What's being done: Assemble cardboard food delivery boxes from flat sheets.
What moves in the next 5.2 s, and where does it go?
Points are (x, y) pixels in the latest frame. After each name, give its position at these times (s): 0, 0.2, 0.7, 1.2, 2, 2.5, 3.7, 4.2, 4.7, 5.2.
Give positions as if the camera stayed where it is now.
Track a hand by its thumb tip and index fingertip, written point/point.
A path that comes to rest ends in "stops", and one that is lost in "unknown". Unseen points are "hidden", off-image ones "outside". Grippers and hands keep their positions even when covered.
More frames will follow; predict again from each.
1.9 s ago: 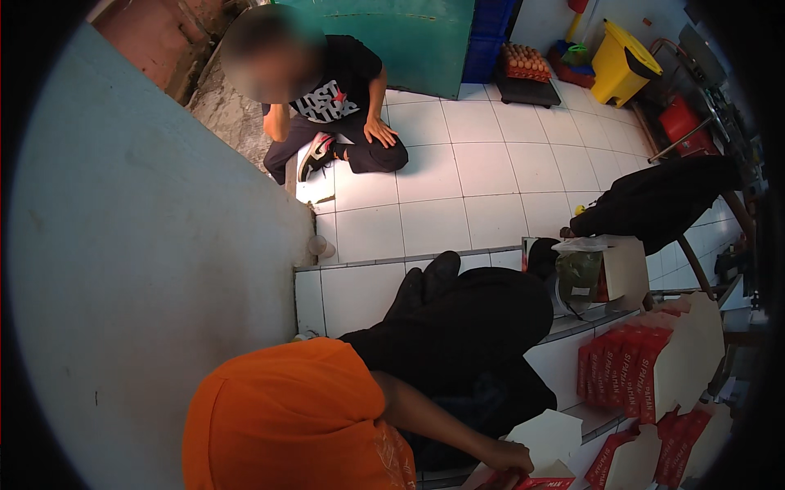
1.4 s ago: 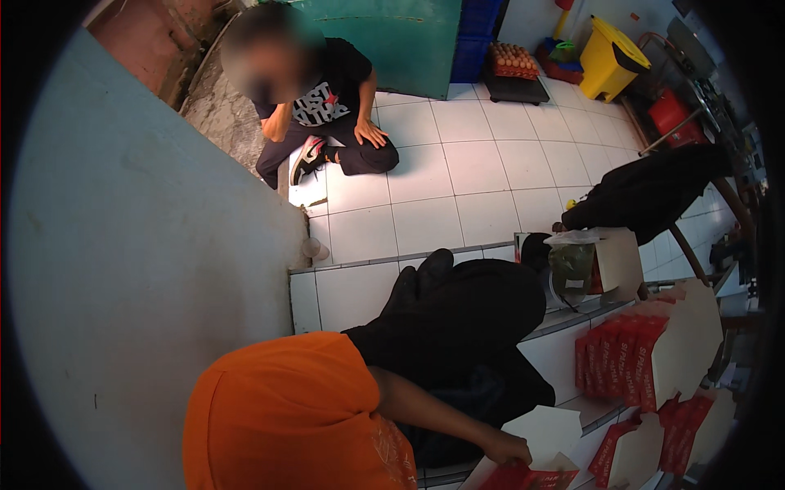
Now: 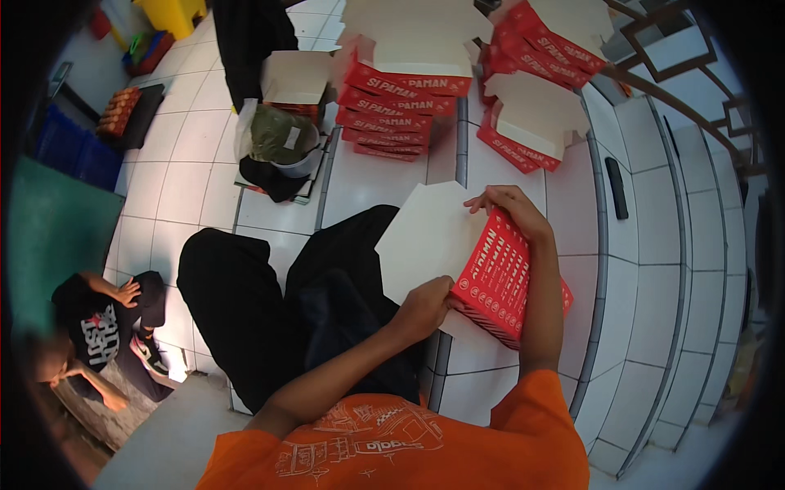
tall stack of nested red cardboard boxes: (488, 279) (485, 282) (492, 274) (498, 277) (492, 295) (492, 295) (507, 289) (523, 285) (530, 273) (522, 258)
red and white cardboard food box: (530, 122) (530, 122) (530, 122) (533, 119) (387, 207) (407, 231) (419, 232) (434, 231) (454, 234) (463, 229)
left hand: (454, 297)/(451, 292) (446, 299)/(443, 294) (454, 285)/(459, 279) (466, 248)/(459, 215) (367, 228)/(363, 222) (417, 253)/(422, 238) (432, 261)/(445, 245) (464, 252)/(463, 236) (489, 265)/(490, 246) (471, 254)/(470, 246)
right hand: (490, 180)/(482, 204) (475, 199)/(468, 217) (475, 193)/(487, 211) (538, 147)/(535, 140) (471, 219)/(458, 215) (462, 214)/(447, 205) (475, 286)/(458, 266) (489, 270)/(479, 261) (486, 270)/(480, 259) (484, 262)/(486, 244)

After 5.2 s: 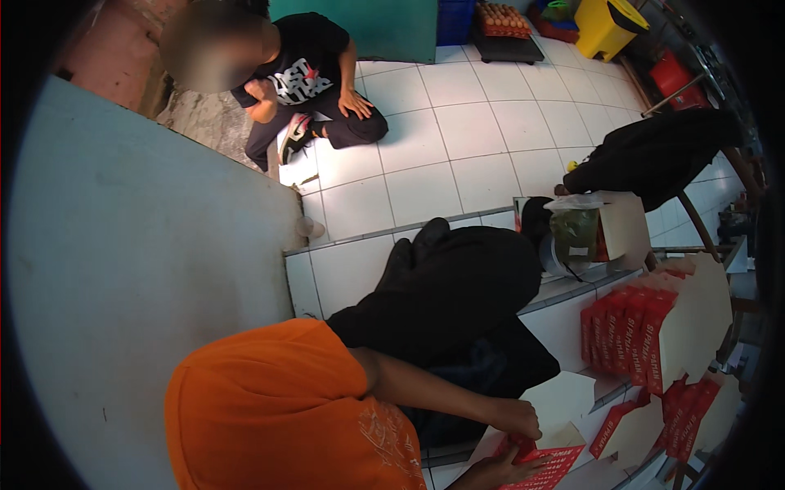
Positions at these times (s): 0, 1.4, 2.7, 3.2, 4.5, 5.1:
tall stack of nested red cardboard boxes: (530, 473) (507, 464) (508, 473) (514, 469) outside (536, 461)
red and white cardboard food box: (552, 429) (531, 406) hidden hidden hidden hidden
red and white cardboard food box: (630, 428) (630, 428) (567, 375) (550, 403) (551, 413) (556, 424)
left hand: (523, 436)/(529, 431) (490, 435)/(500, 433) (541, 390)/(544, 405) (512, 408)/(523, 408) (520, 412)/(530, 413) (528, 443)/(538, 436)
right hand: (514, 444)/(529, 440) (568, 412)/(558, 418) (546, 421)/(549, 414) (567, 438)/(575, 422) (500, 449)/(511, 437) (534, 442)/(556, 444)

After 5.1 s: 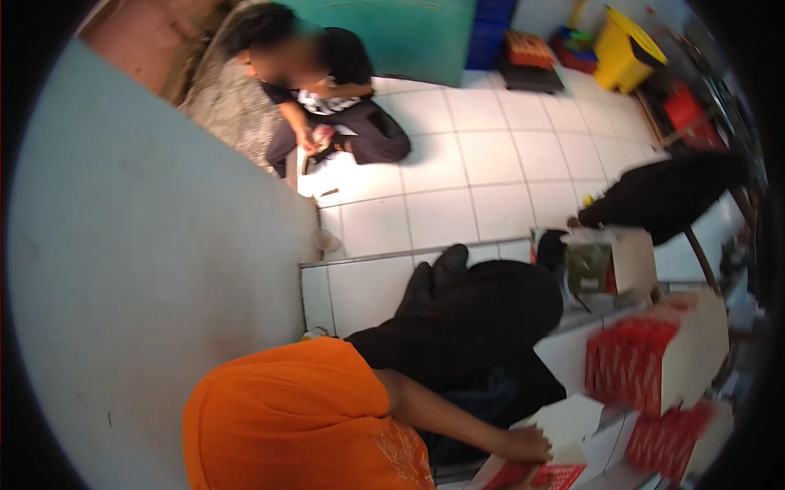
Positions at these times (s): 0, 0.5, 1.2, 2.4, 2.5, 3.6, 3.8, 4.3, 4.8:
tall stack of nested red cardboard boxes: (540, 478) (546, 434) (546, 437) (523, 489) (520, 484) (511, 471) (520, 476) (504, 468) (497, 486)
red and white cardboard food box: (558, 443) (576, 414) (577, 420) (559, 418) (555, 419) (545, 407) (559, 423) (536, 412) (527, 433)
left hand: (529, 462)/(539, 455) (388, 152)/(384, 183) (343, 114)/(350, 148) (521, 427)/(524, 426) (512, 424)/(517, 426) (496, 429)/(516, 419) (519, 429)/(523, 421) (504, 451)/(516, 444) (491, 471)/(502, 464)
right hand: (537, 461)/(557, 463) (545, 452)/(568, 451) (548, 457)/(570, 455) (517, 443)/(536, 448) (510, 437)/(526, 435) (556, 444)/(549, 441) (577, 481)/(587, 473) (523, 476)/(525, 470) (549, 488)/(558, 484)

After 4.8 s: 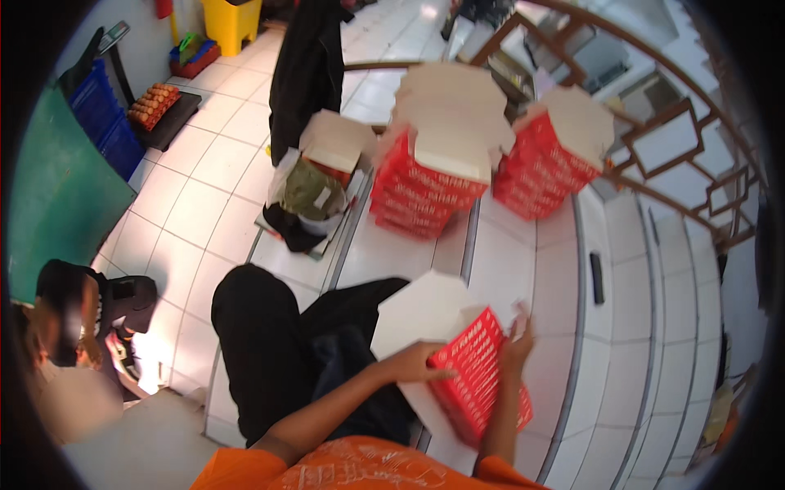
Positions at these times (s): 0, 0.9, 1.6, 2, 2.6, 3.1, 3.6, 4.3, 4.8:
tall stack of nested red cardboard boxes: (472, 374) (470, 374) (468, 388) (468, 388) (478, 386) (488, 382) (454, 343) hidden hidden
red and white cardboard food box: (570, 132) (565, 131) (415, 295) (417, 303) (419, 312) (440, 310) (423, 323) (442, 300) (434, 309)
left hand: (454, 373)/(457, 355) (438, 355)/(440, 342) (381, 288)/(398, 267) (390, 336)/(409, 326) (391, 341)/(408, 329) (435, 342)/(440, 325) (462, 322)/(456, 306) (470, 325)/(468, 316) (454, 344)/(469, 327)
right hand: (517, 314)/(519, 302) (576, 160)/(573, 153) (458, 304)/(446, 296) (457, 316)/(443, 307) (492, 339)/(498, 323) (455, 363)/(459, 349) (464, 345)/(468, 333) (465, 347)/(471, 328) (454, 351)/(462, 323)

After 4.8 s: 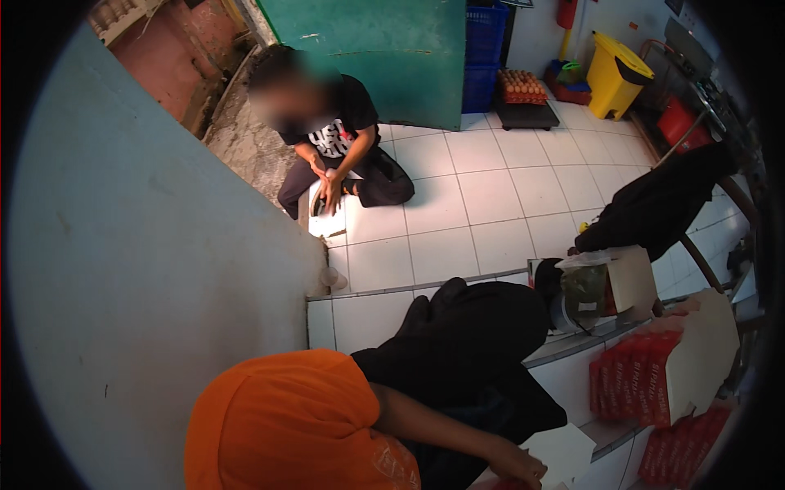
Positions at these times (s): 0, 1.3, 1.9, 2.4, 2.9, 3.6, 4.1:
red and white cardboard food box: (558, 459) (545, 472) (533, 475) (519, 480) (521, 472) stops
left hand: (507, 487)/outside (504, 487)/outside outside/(502, 487) outside outside/(484, 486) outside (471, 489)/outside
right hand: (501, 489)/(532, 483) outside/(533, 486) outside outside outside outside outside

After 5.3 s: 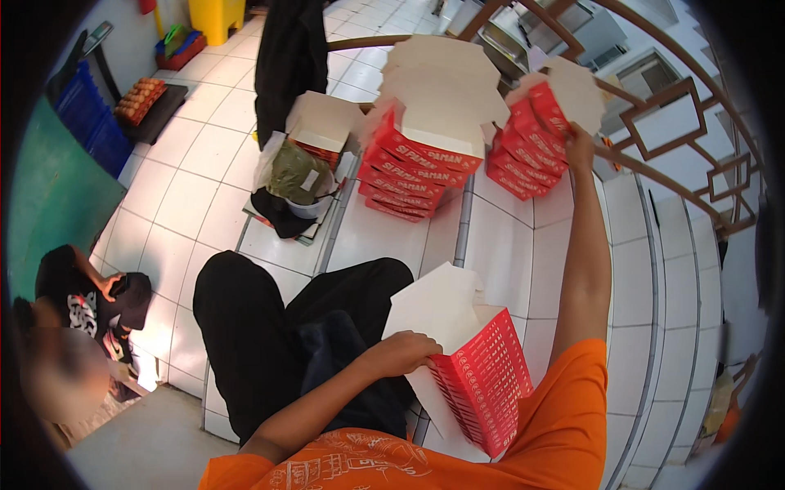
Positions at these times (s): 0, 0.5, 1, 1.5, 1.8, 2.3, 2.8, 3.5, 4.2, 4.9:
red and white cardboard food box: (562, 104) (417, 229) (407, 306) (419, 317) (413, 317) (423, 314) (421, 316) (418, 321) (423, 313) (422, 311)
left hand: (434, 360)/(437, 353) (439, 353)/(462, 318) (406, 316)/(425, 309) (416, 333)/(427, 324) (428, 330)/(429, 317) (427, 328)/(434, 317) (432, 337)/(441, 327) (417, 342)/(431, 333) (419, 339)/(429, 335) (416, 345)/(426, 339)
right hand: (568, 127)/(570, 119) (515, 262)/(502, 253) (468, 328)/(463, 312) (452, 359)/(473, 340) (448, 359)/(443, 344) (443, 365)/(436, 346) (448, 369)/(436, 350) (433, 358)/(425, 343) (417, 360)/(419, 361) (419, 356)/(418, 350)

